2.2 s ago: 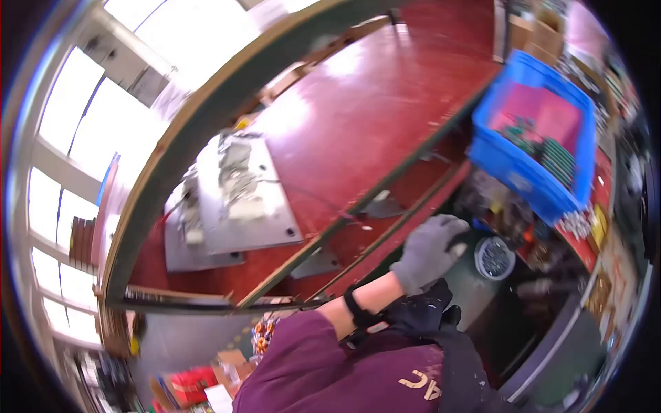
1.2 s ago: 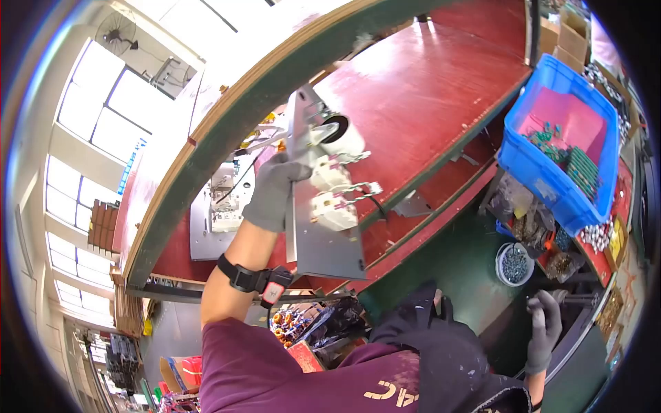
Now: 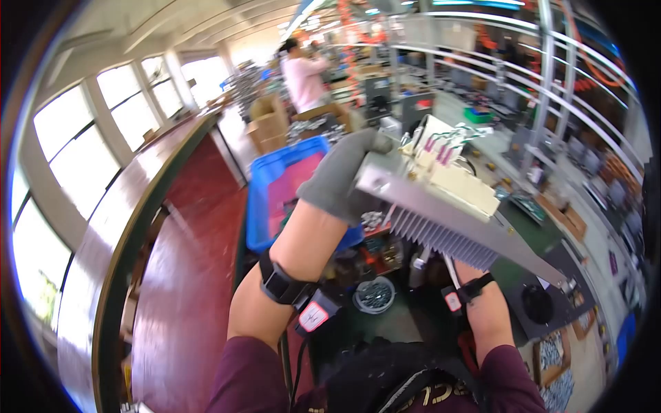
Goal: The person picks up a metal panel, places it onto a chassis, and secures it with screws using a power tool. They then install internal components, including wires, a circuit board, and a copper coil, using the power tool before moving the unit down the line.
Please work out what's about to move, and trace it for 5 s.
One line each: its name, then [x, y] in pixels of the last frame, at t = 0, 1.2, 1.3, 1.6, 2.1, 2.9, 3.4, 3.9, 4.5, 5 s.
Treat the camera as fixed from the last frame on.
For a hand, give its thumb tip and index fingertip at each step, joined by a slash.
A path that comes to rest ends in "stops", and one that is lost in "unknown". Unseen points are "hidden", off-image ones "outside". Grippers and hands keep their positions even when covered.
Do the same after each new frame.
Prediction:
silver metal panel with heatsink and electronics: [454, 196] [579, 260] [574, 266] [564, 272] [566, 271] [564, 277] stops
red and silver pneumatic screwdriver: hidden hidden hidden hidden hidden [534, 412] outside [543, 331] [519, 277] [532, 285]
white-sleeved cable with red tip: hidden [555, 229] [549, 237] [535, 245] stops
white-sleeved cable with black tip: hidden [561, 219] [556, 226] [540, 234] stops
left hand: [391, 142]/[400, 141] [572, 233]/[572, 234] [564, 241]/[564, 241] [554, 249]/[553, 250] [547, 252]/[545, 250] [450, 216]/[447, 217] [505, 223]/[507, 226] [521, 254]/[521, 261] [519, 260]/[512, 266] [531, 262]/[523, 269]
right hand: [395, 130]/[390, 133] [608, 257]/[603, 259] [604, 262]/[599, 263] [593, 266]/[589, 269] [595, 282]/[591, 284] [520, 384]/[518, 385] outside [525, 344]/[542, 338] [498, 287]/[509, 297] [506, 287]/[510, 300]

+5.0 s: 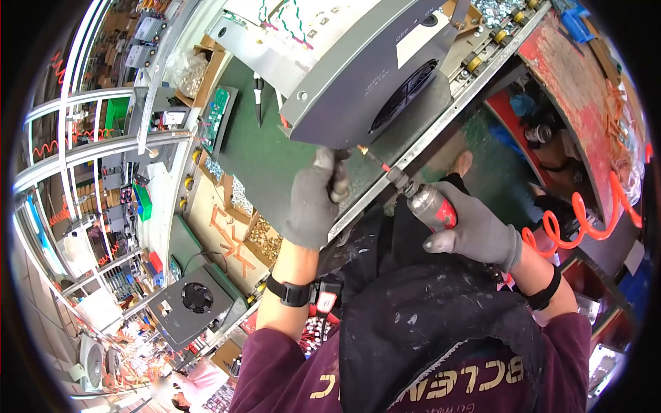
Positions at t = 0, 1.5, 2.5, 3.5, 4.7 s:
red and silver pneumatic screwdriver: [426, 202] [486, 195] [424, 208] [395, 235] [508, 101]
left hand: [329, 148]/[344, 155] [425, 130]/[439, 147] [254, 240]/[260, 238] [326, 189]/[342, 191] [458, 143]/[450, 139]
right hand: [421, 246]/[425, 193] [476, 235]/[478, 190] [425, 243]/[431, 197] [393, 274]/[403, 220] [513, 121]/[510, 97]

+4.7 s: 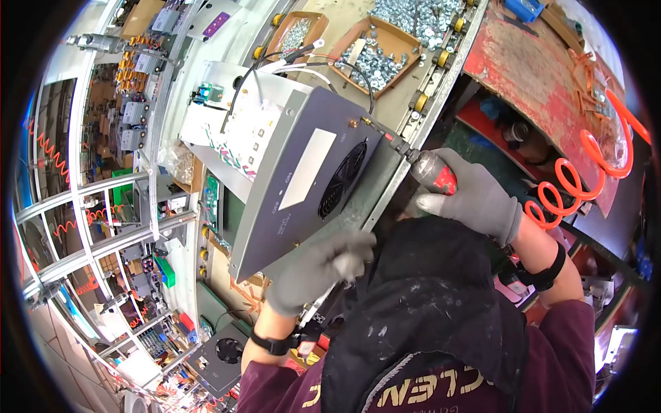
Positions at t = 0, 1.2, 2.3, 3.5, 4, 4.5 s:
silver metal panel with heatsink and electronics: [236, 129] [222, 111] [289, 88] [241, 157] [245, 165] [245, 161]
dark gray chassis with fan panel: [310, 181] [310, 181] [391, 58] [270, 116] [208, 245] [208, 245]
red and silver pneumatic screwdriver: [429, 169] [426, 155] hidden [371, 14] hidden hidden
white-sleeved cable with red tip: hidden hidden [287, 179] [337, 118] hidden hidden
white-sleeved cable with black tip: hidden hidden [267, 185] [352, 135] hidden hidden
left hand: [351, 260]/[363, 238] [294, 148]/[311, 116] [188, 148]/[186, 149] [288, 216]/[295, 211] [290, 263]/[306, 251] [255, 224]/[261, 215]
right hand: [422, 203]/[432, 162] [432, 181]/[439, 138] [360, 7]/[348, 18] [293, 17]/[293, 18] [383, 51]/[383, 50] [285, 174]/[287, 169]

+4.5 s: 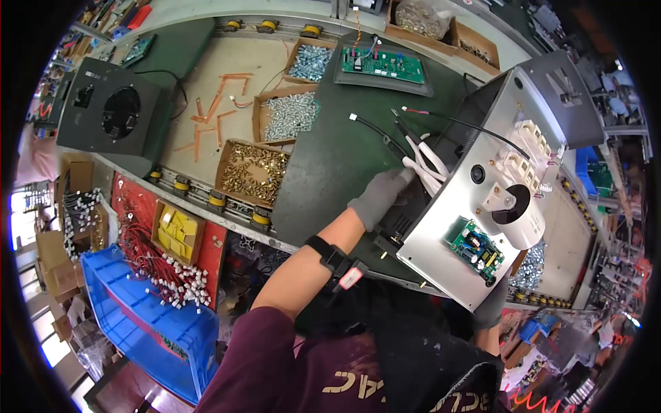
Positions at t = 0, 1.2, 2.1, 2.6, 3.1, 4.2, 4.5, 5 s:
silver metal panel with heatsink and electronics: [498, 196] [521, 193] [530, 184] [518, 196] [514, 210] [466, 251] stops
thick white coil lead: [423, 176] [432, 168] [364, 165] [402, 165] [389, 177] hidden hidden hidden
thick white coil lead: [434, 158] [434, 158] [417, 140] [440, 149] [421, 162] hidden hidden hidden
black cable with white plug: [377, 130] [377, 130] [377, 130] [363, 142] [321, 223] [317, 230] stops
left hand: [410, 177]/[412, 176] [419, 170]/[428, 175] [415, 172]/[426, 157] [456, 192]/[462, 177] [441, 228]/[444, 233] [440, 233]/[438, 224] [440, 235]/[437, 224] [425, 240]/[426, 226]
right hand: [498, 268]/[490, 250] [540, 275]/[526, 259] [556, 277]/[543, 265] [546, 281]/[534, 261] [548, 277]/[533, 260] [421, 292]/[435, 270] [427, 287]/[426, 285] [435, 281]/[436, 273]

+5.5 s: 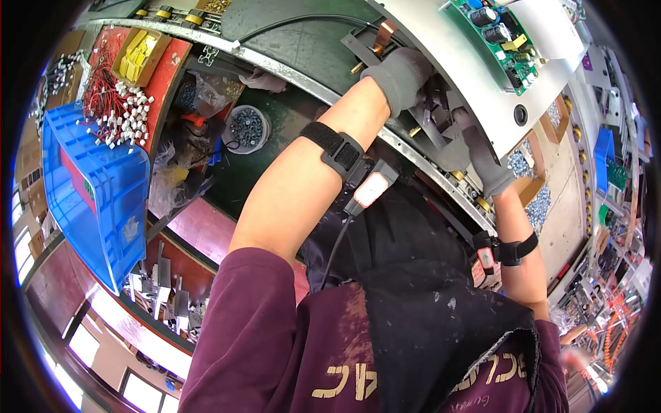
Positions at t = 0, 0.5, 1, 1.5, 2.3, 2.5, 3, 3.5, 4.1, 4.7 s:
left hand: [420, 81]/[422, 75] [425, 90]/[419, 85] [437, 78]/[439, 82] [435, 89]/[440, 81] [452, 94]/[459, 85] [440, 107]/[442, 94] [444, 108]/[444, 95] [437, 107]/[445, 98] [445, 80]/[453, 66] [120, 88]/[116, 89]
right hand: [459, 124]/[458, 113] [468, 129]/[470, 119] [453, 126]/[457, 116] [435, 120]/[433, 125] [467, 124]/[470, 113] [458, 127]/[453, 123] [460, 124]/[454, 124] [459, 124]/[450, 128] [457, 109]/[457, 95] [429, 147]/[426, 141]

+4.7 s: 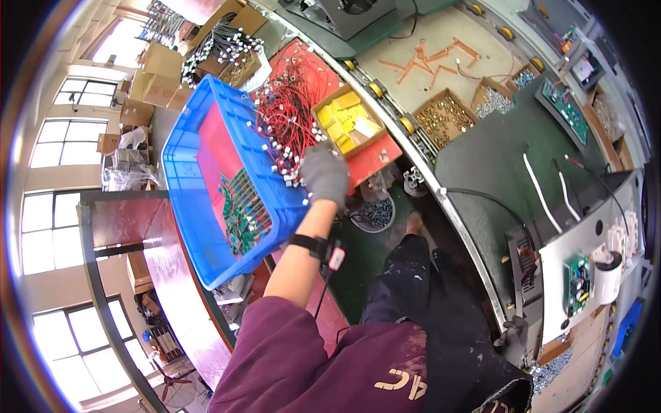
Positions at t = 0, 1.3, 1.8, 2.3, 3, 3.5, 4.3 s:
red and black wire with white connector: [308, 165] [475, 206] [587, 274] [463, 319] [485, 331] [509, 298] [514, 292]
left hand: [341, 159]/[333, 153] [475, 188]/[486, 167] [424, 305]/[421, 311] [465, 335]/[469, 329] [489, 340]/[491, 336] [523, 271]/[525, 258] [527, 288]/[533, 273]
right hand: [514, 322]/[514, 316] [481, 202]/[495, 175] [637, 258]/[636, 236] [485, 357]/[485, 345] [496, 354]/[503, 343] [532, 297]/[537, 291] [519, 301]/[527, 294]

